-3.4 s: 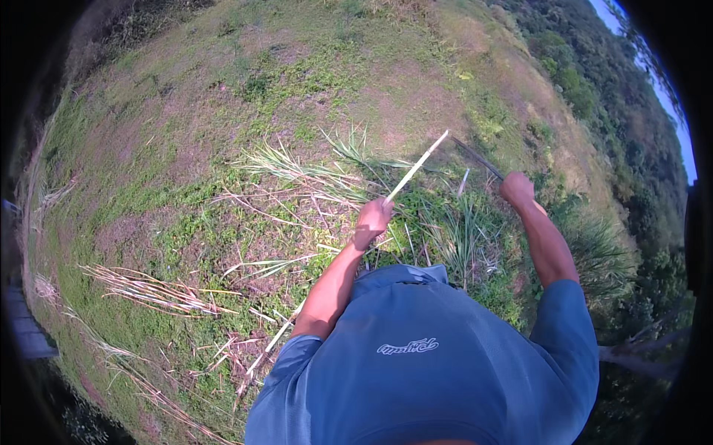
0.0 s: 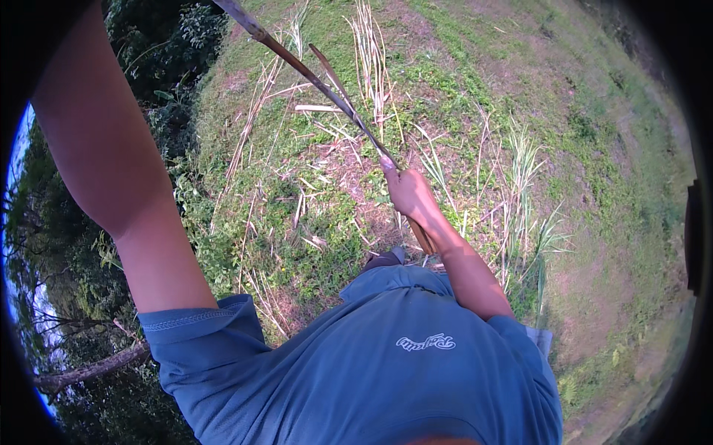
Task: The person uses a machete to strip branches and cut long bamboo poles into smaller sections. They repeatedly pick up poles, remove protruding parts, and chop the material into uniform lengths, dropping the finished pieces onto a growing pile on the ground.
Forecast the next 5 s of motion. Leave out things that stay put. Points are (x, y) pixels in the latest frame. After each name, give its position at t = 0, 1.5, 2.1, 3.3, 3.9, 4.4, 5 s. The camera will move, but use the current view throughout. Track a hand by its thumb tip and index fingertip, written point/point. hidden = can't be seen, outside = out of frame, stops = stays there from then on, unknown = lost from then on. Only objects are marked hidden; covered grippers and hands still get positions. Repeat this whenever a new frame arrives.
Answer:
machete with wooden handle: (362, 122) (446, 218) (422, 192) (393, 138) (498, 190) (422, 135) (440, 98)
pale yellow bamboo pole: (262, 36) (278, 20) (301, 92) (279, 121) (247, 144) (284, 140) (332, 119)
right hand: (386, 160)/(398, 196) (425, 189)/(424, 217) (416, 188)/(421, 216) (434, 185)/(443, 205) (491, 186)/(495, 211) (437, 185)/(450, 202) (437, 152)/(457, 169)

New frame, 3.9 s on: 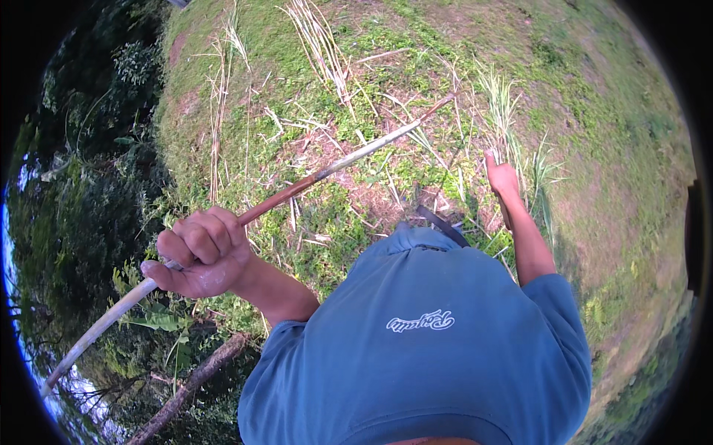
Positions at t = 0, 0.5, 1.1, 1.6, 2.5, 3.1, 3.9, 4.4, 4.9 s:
machete with wooden handle: (494, 154) (406, 124) (416, 80) (533, 90) (546, 80) (543, 89) (465, 48) (513, 46) hidden
pale yellow bamboo pole: (228, 226) (262, 184) (304, 137) (328, 126) (394, 182) (389, 176) (395, 188) (414, 174) (419, 171)
left hand: (142, 265)/(188, 262) (152, 241)/(164, 229) (227, 172)/(227, 165) (242, 183)/(245, 185) (347, 223)/(357, 227) (389, 190)/(383, 201) (393, 209)/(379, 229) (377, 235)/(368, 250) (354, 248)/(352, 255)
right hand: (486, 152)/(495, 175) (437, 176)/(453, 188) (429, 142)/(453, 153) (512, 112)/(512, 136) (498, 85)/(494, 91) (493, 117)/(497, 133) (534, 114)/(538, 114) (576, 105)/(585, 110) (642, 130)/(644, 139)

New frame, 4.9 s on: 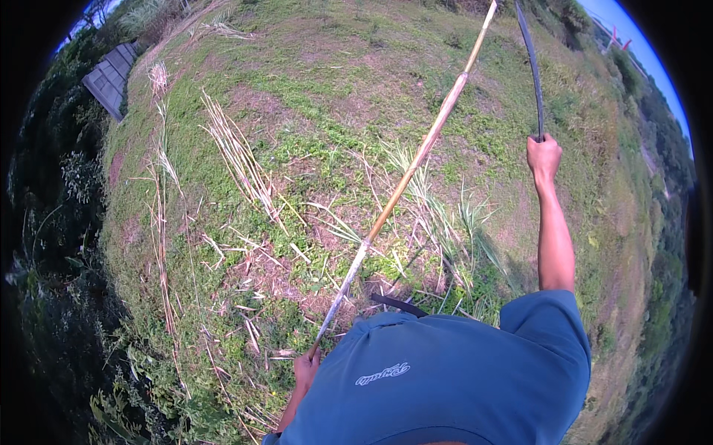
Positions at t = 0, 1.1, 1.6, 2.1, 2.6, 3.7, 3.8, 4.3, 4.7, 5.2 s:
machete with wooden handle: (537, 87) (438, 116) (490, 101) (497, 103) (359, 219) (386, 219) (388, 207) (507, 83) (380, 225) (402, 137)
pale yellow bamboo pole: (354, 267) (353, 296) (355, 316) (344, 300) (344, 289) (344, 299) (343, 299) (350, 311) (347, 310) (350, 323)
left hand: (318, 351)/(319, 358) (333, 364)/(335, 373) (333, 374)/(338, 380) (335, 334)/(330, 332) (347, 295)/(340, 316) (343, 311)/(339, 324) (343, 311)/(339, 324) (351, 328)/(345, 337) (351, 324)/(345, 333) (353, 337)/(354, 343)
right hand: (531, 136)/(535, 142) (461, 164)/(468, 163) (474, 124)/(476, 133) (466, 108)/(460, 113) (429, 216)/(436, 214) (456, 216)/(457, 215) (459, 208)/(461, 207) (510, 140)/(519, 147) (447, 218)/(452, 217) (459, 172)/(464, 168)

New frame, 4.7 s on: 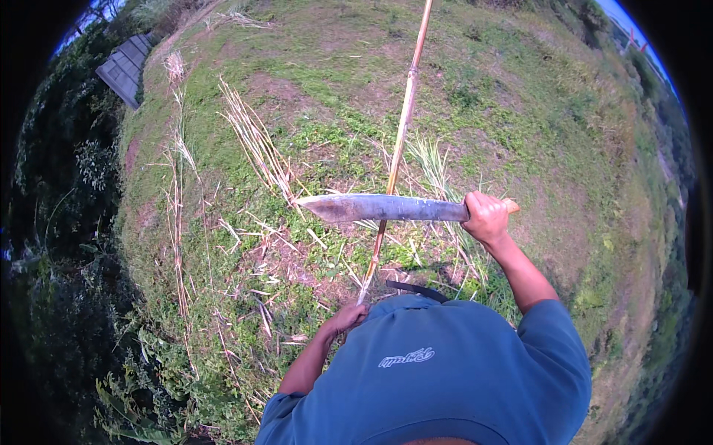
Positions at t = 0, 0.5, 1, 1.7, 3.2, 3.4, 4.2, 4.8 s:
machete with wooden handle: (401, 208) (426, 123) (466, 60) (403, 38) outside (482, 34) (335, 227) (302, 190)
pale yellow bamboo pole: (363, 295) (366, 307) (364, 309) (366, 289) (376, 163) (279, 118) (245, 162) (243, 137)
left hand: (366, 309)/(360, 318) (368, 322)/(368, 329) (365, 327)/(361, 335) (361, 302)/(356, 314) (316, 117)/(318, 126) (289, 79)/(287, 87) (239, 155)/(237, 152) (243, 163)/(246, 159)
right hand: (468, 204)/(473, 204) (482, 160)/(486, 156) (498, 109)/(503, 108) (454, 86)/(465, 88) outside unknown

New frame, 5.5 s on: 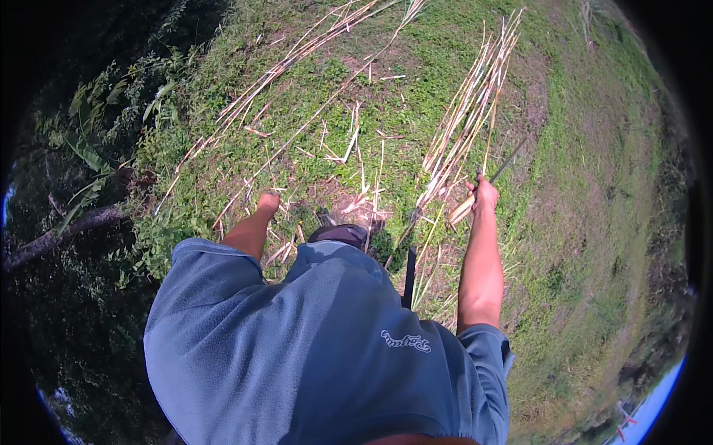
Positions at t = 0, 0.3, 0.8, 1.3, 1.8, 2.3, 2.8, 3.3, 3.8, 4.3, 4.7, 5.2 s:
machete with wooden handle: (498, 172) (421, 285) (385, 305) (347, 274) (329, 279) (313, 296) (330, 359) (363, 388) outside (445, 431) outside outside
long brownish bamboo pole: (292, 139) (292, 139) (292, 139) (292, 139) (248, 169) (216, 143) (333, 260) (479, 313) (447, 337) (392, 389) (396, 398) (424, 388)
left hand: (282, 199)/(282, 203) (234, 306)/(233, 307) (239, 269)/(240, 270) (233, 217)/(234, 216) (244, 204)/(244, 206) (207, 206)/(206, 208) (207, 259)/(203, 258) (276, 252)/(269, 250) (314, 234)/(307, 226) (246, 267)/(235, 264) (246, 236)/(233, 227) (484, 338)/(493, 332)
right hand: (481, 180)/(477, 185) (417, 268)/(419, 273) (383, 324)/(385, 329) (341, 293)/(343, 300) (314, 303)/(318, 310) (299, 306)/(305, 315) (325, 358)/(325, 362) (348, 382)/(344, 380) (403, 442)/(401, 435) (450, 427)/(454, 421) (431, 443)/(433, 440) outside

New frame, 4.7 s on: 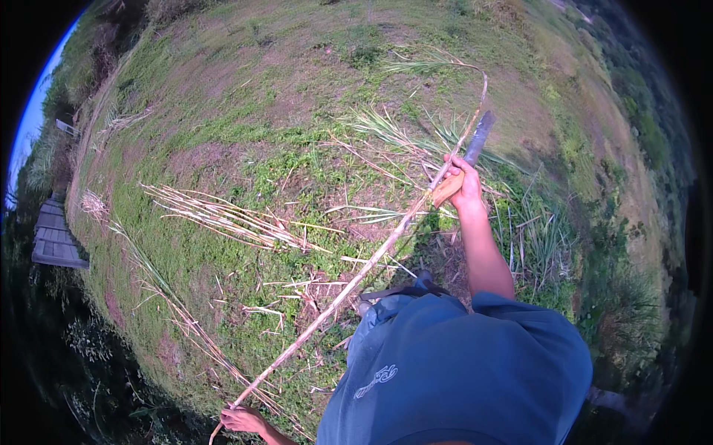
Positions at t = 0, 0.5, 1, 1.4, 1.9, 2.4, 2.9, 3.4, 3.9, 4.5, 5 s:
machete with wooden handle: (472, 152) (531, 196) (555, 256) (567, 277) (569, 159) (574, 137) (578, 115) (581, 93) (564, 100) (587, 93) (594, 99)
long brownish bamboo pole: (379, 254) (410, 200) (432, 164) (427, 138) (374, 142) (356, 132) (345, 94) (436, 156) (492, 151) (539, 137) (544, 151)
left hand: (230, 403)/(225, 409) (231, 227)/(238, 212) (334, 147)/(345, 158) (342, 131)/(352, 135) (329, 136)/(340, 142) (323, 118)/(339, 127) (319, 93)/(337, 100) (424, 161)/(431, 157) (458, 172)/(470, 175) (527, 150)/(522, 142) (532, 156)/(536, 165)
right hand: (456, 158)/(449, 157) (497, 187)/(497, 188) (529, 270)/(528, 270) (548, 299)/(546, 307) (563, 179)/(562, 184) (592, 40)/(594, 49) (540, 266)/(541, 270) (560, 102)/(554, 100) (551, 107)/(543, 104) (571, 112)/(568, 111) (577, 128)/(575, 125)

